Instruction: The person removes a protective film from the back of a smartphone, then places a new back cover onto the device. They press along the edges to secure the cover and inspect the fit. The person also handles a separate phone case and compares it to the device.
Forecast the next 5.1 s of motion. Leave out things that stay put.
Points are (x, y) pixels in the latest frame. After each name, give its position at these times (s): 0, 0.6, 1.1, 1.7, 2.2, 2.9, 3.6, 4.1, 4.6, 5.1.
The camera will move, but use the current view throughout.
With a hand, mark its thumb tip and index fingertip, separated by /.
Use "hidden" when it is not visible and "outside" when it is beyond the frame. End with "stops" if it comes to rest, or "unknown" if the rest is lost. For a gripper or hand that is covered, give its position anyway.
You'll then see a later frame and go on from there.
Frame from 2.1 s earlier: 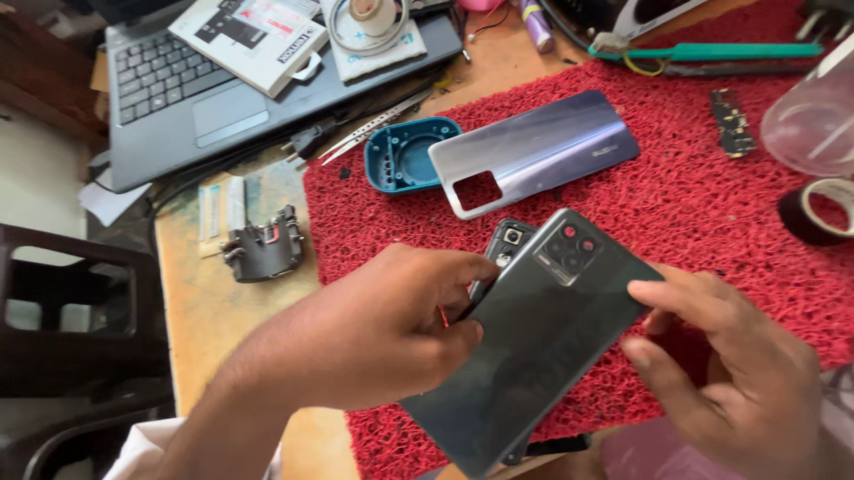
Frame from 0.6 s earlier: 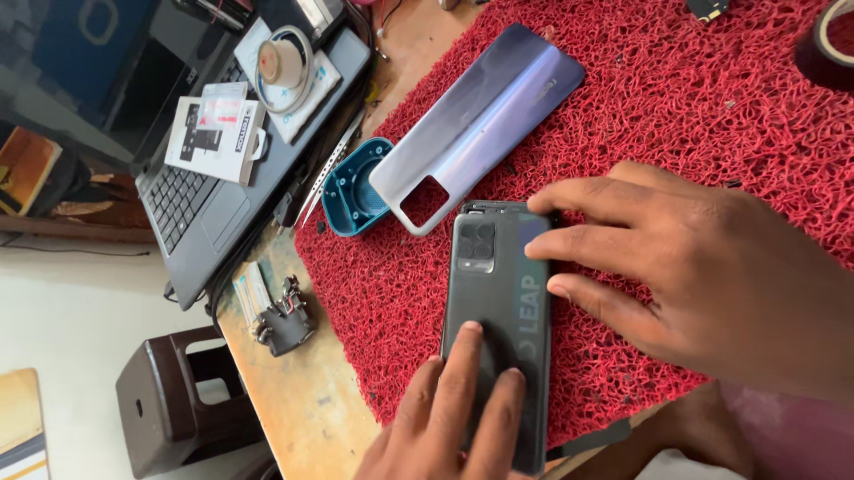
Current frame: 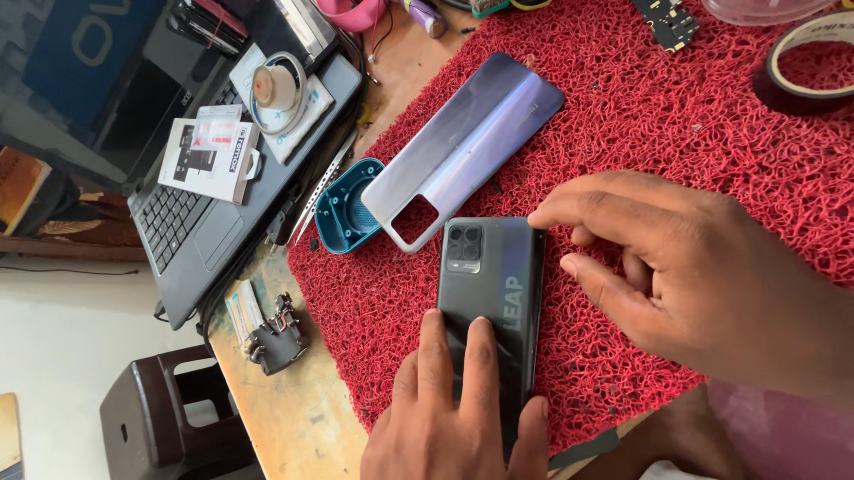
black phone back cover: (488, 333) (490, 326) (510, 334) (505, 341) (501, 338) (534, 339) (510, 344) (501, 346) (481, 364) (480, 356)
left hand: (537, 415)/(476, 324) (546, 416)/(489, 316) (493, 462)/(490, 334) (444, 472)/(439, 420) (411, 447)/(403, 425) (429, 456)/(420, 438) (434, 422)/(416, 403) (431, 419)/(397, 372) (435, 404)/(419, 362) (436, 399)/(416, 355)
right hand: (572, 269)/(542, 217) (558, 295)/(528, 252) (566, 377)/(535, 347) (597, 369)/(564, 354) (606, 337)/(581, 329) (645, 409)/(588, 368) (590, 393)/(546, 352) (594, 363)/(537, 335) (512, 401)/(457, 376) (519, 405)/(447, 382)

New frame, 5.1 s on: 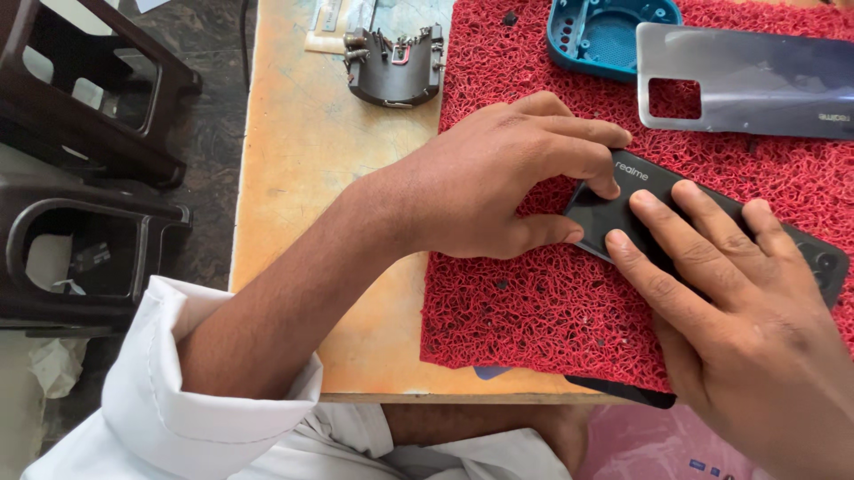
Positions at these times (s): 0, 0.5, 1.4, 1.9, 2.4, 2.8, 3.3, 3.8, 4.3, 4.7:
black phone back cover: (701, 237) (721, 239) (727, 242) (737, 242) (738, 210) (746, 207) (741, 210) (768, 239) (748, 237) (753, 237)
left hand: (565, 243)/(605, 192) (571, 248)/(608, 195) (577, 244)/(612, 198) (602, 257)/(626, 193) (639, 220)/(651, 175) (637, 218)/(666, 188) (626, 222)/(655, 195) (604, 257)/(625, 239) (598, 258)/(617, 232) (595, 259)/(613, 217)
right hand: (648, 301)/(614, 237) (646, 311)/(622, 240) (661, 295)/(635, 241) (684, 315)/(648, 233) (766, 270)/(708, 196) (767, 267)/(711, 192) (753, 276)/(694, 201) (696, 314)/(672, 238) (686, 315)/(657, 249) (715, 323)/(697, 245)

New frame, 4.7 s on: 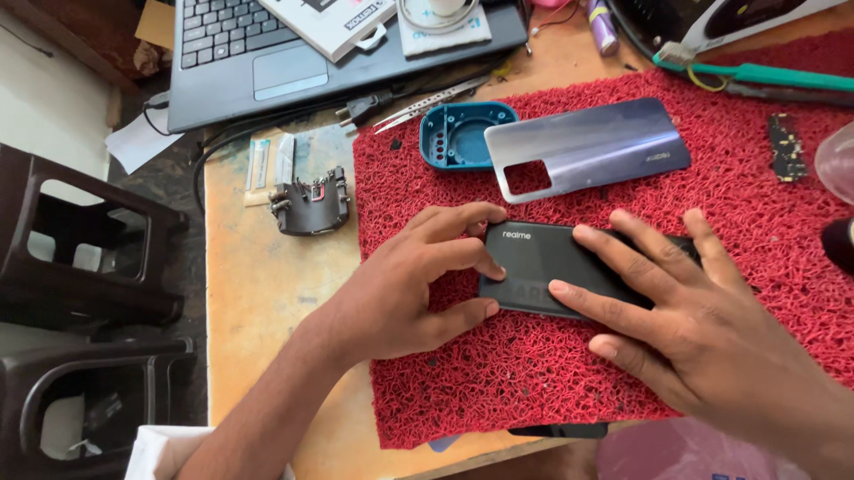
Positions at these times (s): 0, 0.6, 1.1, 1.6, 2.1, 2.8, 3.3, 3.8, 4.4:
black phone back cover: (594, 272) (589, 275) (575, 278) (602, 274) (595, 273) (593, 272) (582, 270) (575, 268) (569, 280)
left hand: (490, 316)/(492, 280) (495, 320)/(507, 273) (566, 367)/(518, 281) (595, 342)/(582, 274) (516, 298)/(551, 217) (481, 288)/(552, 281) (509, 320)/(552, 282) (519, 325)/(549, 288) (475, 248)/(510, 240)
right hand: (589, 349)/(555, 289) (593, 332)/(559, 268) (583, 318)/(571, 247) (606, 322)/(610, 218) (679, 337)/(688, 288) (704, 326)/(653, 284) (696, 332)/(620, 291) (647, 323)/(616, 290) (608, 315)/(570, 270)

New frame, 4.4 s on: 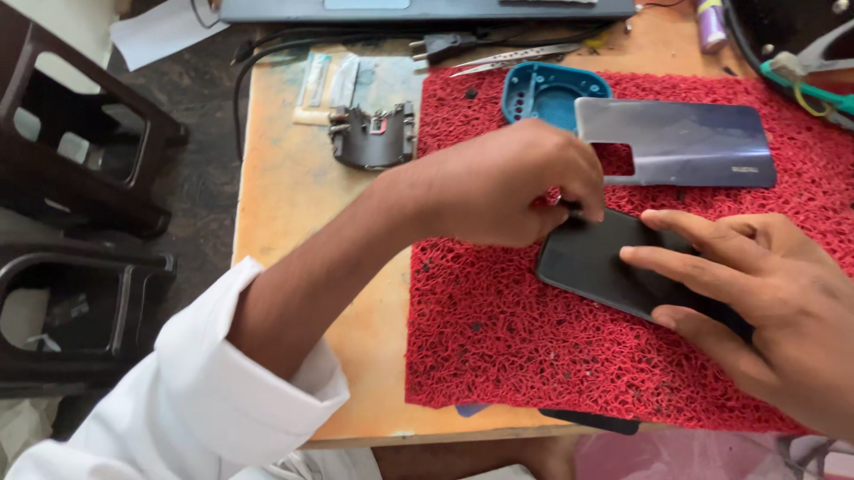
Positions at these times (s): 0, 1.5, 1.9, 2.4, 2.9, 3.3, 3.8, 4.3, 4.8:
black phone back cover: (640, 272) (621, 273) (621, 271) (635, 254) (662, 254) (666, 257) (679, 258) (666, 257) (678, 258)
left hand: (549, 218)/(593, 217) (545, 238)/(559, 195) (535, 237)/(550, 211) (563, 296)/(561, 279) (558, 290)/(593, 226) (560, 310)/(563, 280) (598, 296)/(659, 242) (664, 312)/(663, 244) (680, 325)/(686, 254)
right hand: (665, 316)/(633, 263) (609, 315)/(592, 254) (596, 317)/(585, 250) (599, 308)/(600, 261) (633, 319)/(626, 267) (708, 328)/(704, 296) (726, 323)/(778, 247) (709, 333)/(754, 240) (713, 330)/(736, 246)

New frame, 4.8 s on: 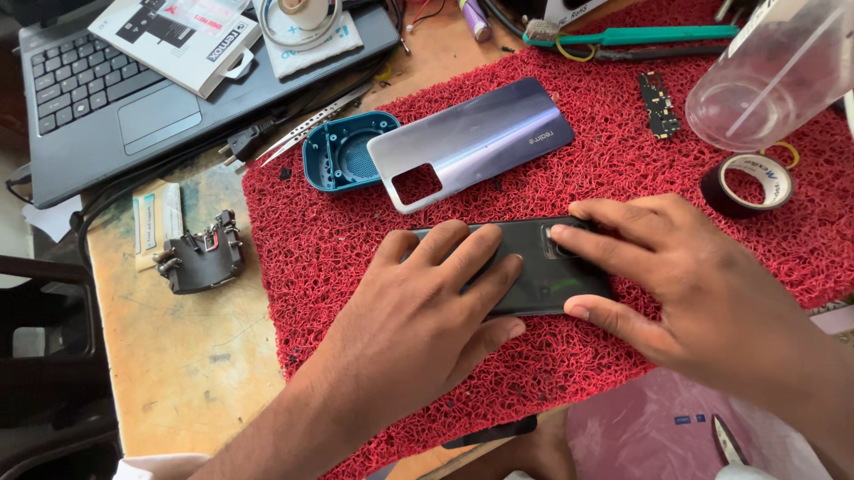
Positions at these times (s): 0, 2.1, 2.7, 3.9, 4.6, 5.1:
black phone back cover: (507, 268) (522, 270) (522, 270) (522, 270) (522, 270) (529, 267)
left hand: (521, 335)/(509, 263) (502, 270)/(519, 255) (525, 336)/(540, 268) (499, 328)/(506, 263) (500, 325)/(504, 261) (509, 324)/(506, 250)
right hand: (573, 314)/(561, 230) (567, 222)/(582, 156) (561, 310)/(584, 188) (574, 299)/(585, 192) (566, 302)/(585, 194) (563, 319)/(590, 194)

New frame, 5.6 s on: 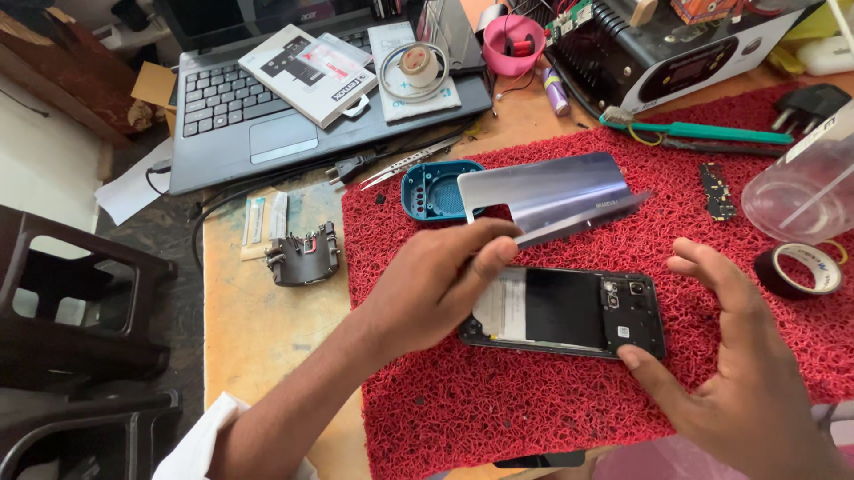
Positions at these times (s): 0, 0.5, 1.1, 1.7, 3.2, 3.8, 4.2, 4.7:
black phone back cover: (554, 229) (495, 195) (526, 238) (528, 240) (529, 250) (527, 249) (537, 244) (546, 275)
left hand: (511, 249)/(514, 233) (425, 185)/(461, 220) (432, 185)/(487, 217) (409, 175)/(492, 216) (439, 194)/(496, 223) (456, 209)/(495, 227) (498, 277)/(499, 219) (499, 259)/(505, 236)
right hand: (625, 356)/(692, 253) (609, 410)/(581, 357) (600, 433)/(567, 363) (610, 433)/(580, 364) (605, 435)/(581, 366) (655, 386)/(648, 310) (671, 349)/(677, 267) (666, 345)/(665, 280)

